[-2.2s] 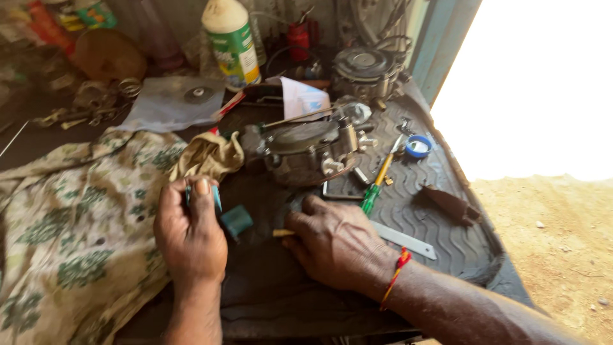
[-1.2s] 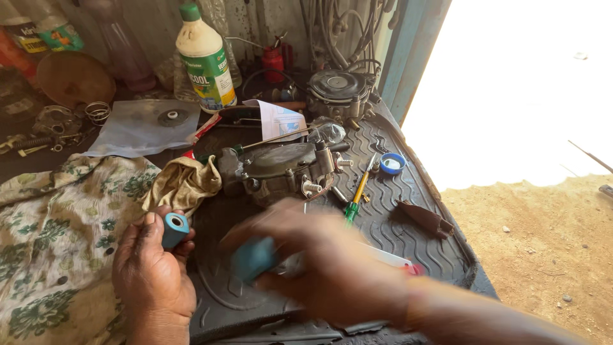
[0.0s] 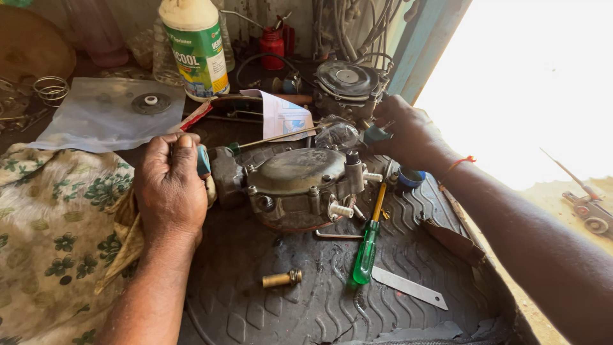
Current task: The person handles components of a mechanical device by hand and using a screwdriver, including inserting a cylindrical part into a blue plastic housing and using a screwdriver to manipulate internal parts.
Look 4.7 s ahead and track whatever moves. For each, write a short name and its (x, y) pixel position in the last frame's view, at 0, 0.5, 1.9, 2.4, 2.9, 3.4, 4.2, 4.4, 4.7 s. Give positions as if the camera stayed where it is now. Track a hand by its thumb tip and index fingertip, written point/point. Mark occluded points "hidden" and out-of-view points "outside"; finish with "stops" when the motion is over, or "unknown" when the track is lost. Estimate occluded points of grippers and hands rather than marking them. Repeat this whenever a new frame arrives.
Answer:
blue cylindrical solenoid coil: (202, 161) (203, 163) (201, 165) (210, 159) (213, 160) (211, 173) (211, 200) stops
blue blocky plastic coil housing: (377, 136) (369, 129) (366, 132) (374, 130) (383, 128) (324, 301) (318, 298) (317, 297) hidden
brass cylindrical tube: (282, 279) (282, 279) (282, 279) (282, 279) (282, 279) (282, 279) (288, 289) (354, 242) (403, 236)
left hand: (188, 138)/(196, 142) (188, 139)/(195, 143) (188, 138)/(199, 144) (199, 136)/(198, 142) (207, 135)/(200, 142) (242, 171)/(212, 168) (205, 146)/(187, 145) (232, 166)/(230, 170) (417, 274)/(419, 223)
right hand: (369, 146)/(379, 114) (364, 139)/(384, 122) (371, 126)/(374, 132) (361, 122)/(370, 125) (377, 135)/(396, 130) (328, 328)/(319, 285) (292, 303)/(291, 280) (366, 250)/(347, 246) (417, 239)/(393, 228)

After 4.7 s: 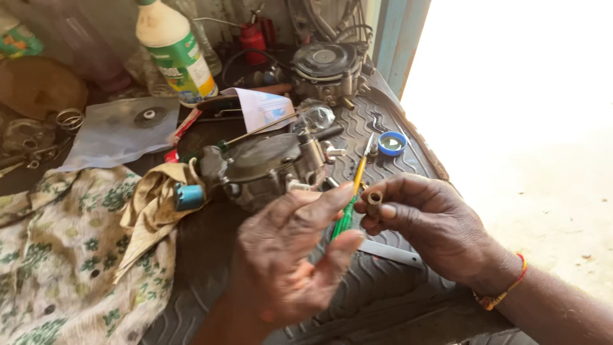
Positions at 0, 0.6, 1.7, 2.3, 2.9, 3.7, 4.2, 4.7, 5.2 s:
brass cylindrical tube: (374, 203) (368, 216) (370, 201) (370, 208) (372, 205) (364, 210) (366, 222) (368, 208) (366, 213)
left hand: (358, 234)/(347, 188) (377, 225)/(368, 202) (355, 214)/(354, 195) (357, 217)/(357, 201) (354, 217)/(354, 200) (360, 218)/(361, 202) (357, 220)/(361, 216) (342, 212)/(344, 192) (357, 214)/(353, 198)
right hand: (386, 205)/(367, 198) (372, 220)/(347, 214) (388, 210)/(371, 200) (386, 213)/(366, 205) (388, 220)/(379, 199) (387, 220)/(372, 199) (367, 240)/(378, 223) (384, 230)/(391, 211) (369, 230)/(371, 210)

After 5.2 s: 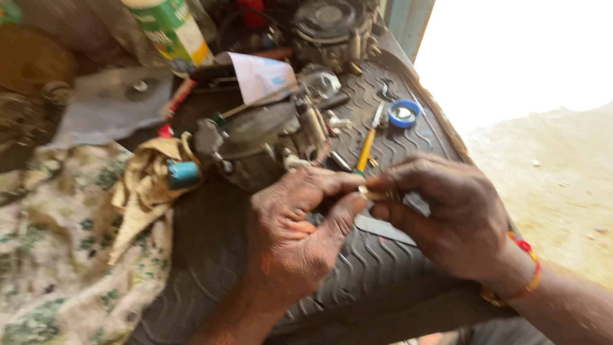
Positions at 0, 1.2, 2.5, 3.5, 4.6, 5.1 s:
brass cylindrical tube: (372, 194) (506, 115) hidden (431, 174) hidden hidden
folded brown sandpaper: hidden (434, 170) (420, 179) (418, 184) (414, 179) (415, 179)
left hand: (361, 197)/(357, 178) (427, 158)/(418, 154) (427, 190)/(415, 178) (420, 199)/(410, 185) (419, 205)/(408, 187) (423, 201)/(412, 186)
right hand: (376, 211)/(377, 190) (519, 119)/(498, 112) (435, 177)/(442, 182) (448, 182)/(448, 178) (439, 182)/(425, 167) (432, 184)/(422, 170)

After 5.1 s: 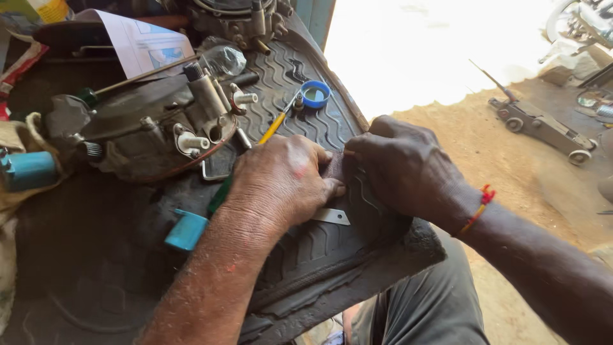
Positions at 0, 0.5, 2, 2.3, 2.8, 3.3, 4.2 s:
left hand: (344, 190)/(332, 177) (347, 189)/(336, 174) (348, 190)/(331, 181) (349, 186)/(330, 180) (337, 189)/(332, 178) (338, 178)/(332, 167) (342, 168)/(332, 166)
right hand: (351, 172)/(341, 157) (357, 173)/(349, 162) (367, 172)/(364, 163) (364, 177)/(360, 163) (343, 172)/(325, 156) (351, 179)/(328, 168) (345, 180)/(328, 166)

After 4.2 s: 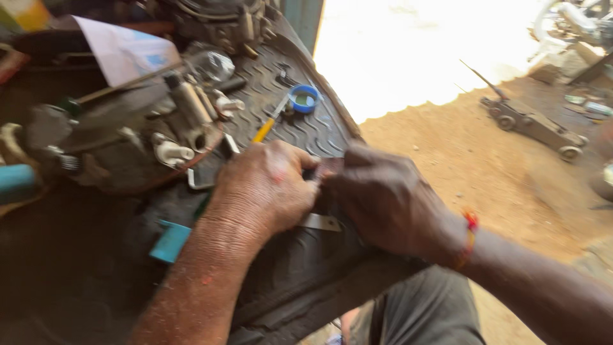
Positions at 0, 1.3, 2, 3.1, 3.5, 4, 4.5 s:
folded brown sandpaper: (328, 170) (313, 150) (322, 157) (315, 156) (315, 155) (327, 151) (327, 156)
left hand: (323, 169)/(314, 167) (310, 158)/(305, 152) (314, 161)/(310, 143) (312, 166)/(310, 153) (313, 164)/(308, 150) stops
right hand: (325, 182)/(307, 168) (332, 164)/(319, 152) (336, 170)/(320, 161) (346, 148)/(343, 145) (342, 154)/(330, 148) (330, 158)/(309, 149) (334, 173)/(310, 157)

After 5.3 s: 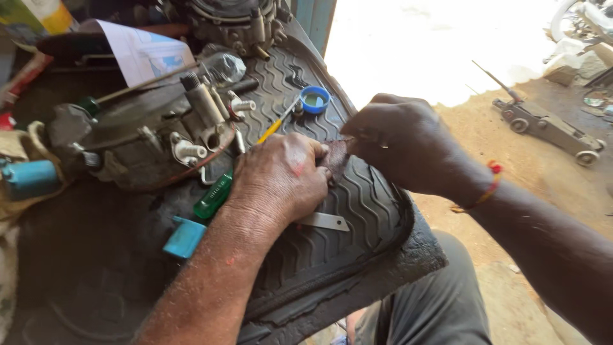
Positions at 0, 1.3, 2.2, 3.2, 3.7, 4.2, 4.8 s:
brass cylindrical tube: (349, 139) hidden (346, 152) (349, 148) (350, 146) hidden hidden
left hand: (332, 162)/(328, 156) (328, 162)/(325, 151) (337, 182)/(325, 164) (338, 172)/(331, 157) (338, 182)/(325, 168) (340, 180)/(328, 167) (323, 170)/(323, 164)
right hand: (359, 149)/(357, 137) (333, 129)/(327, 118) (356, 151)/(360, 147) (350, 160)/(335, 159) (369, 153)/(362, 149) (366, 176)/(349, 174) (339, 168)/(321, 157)

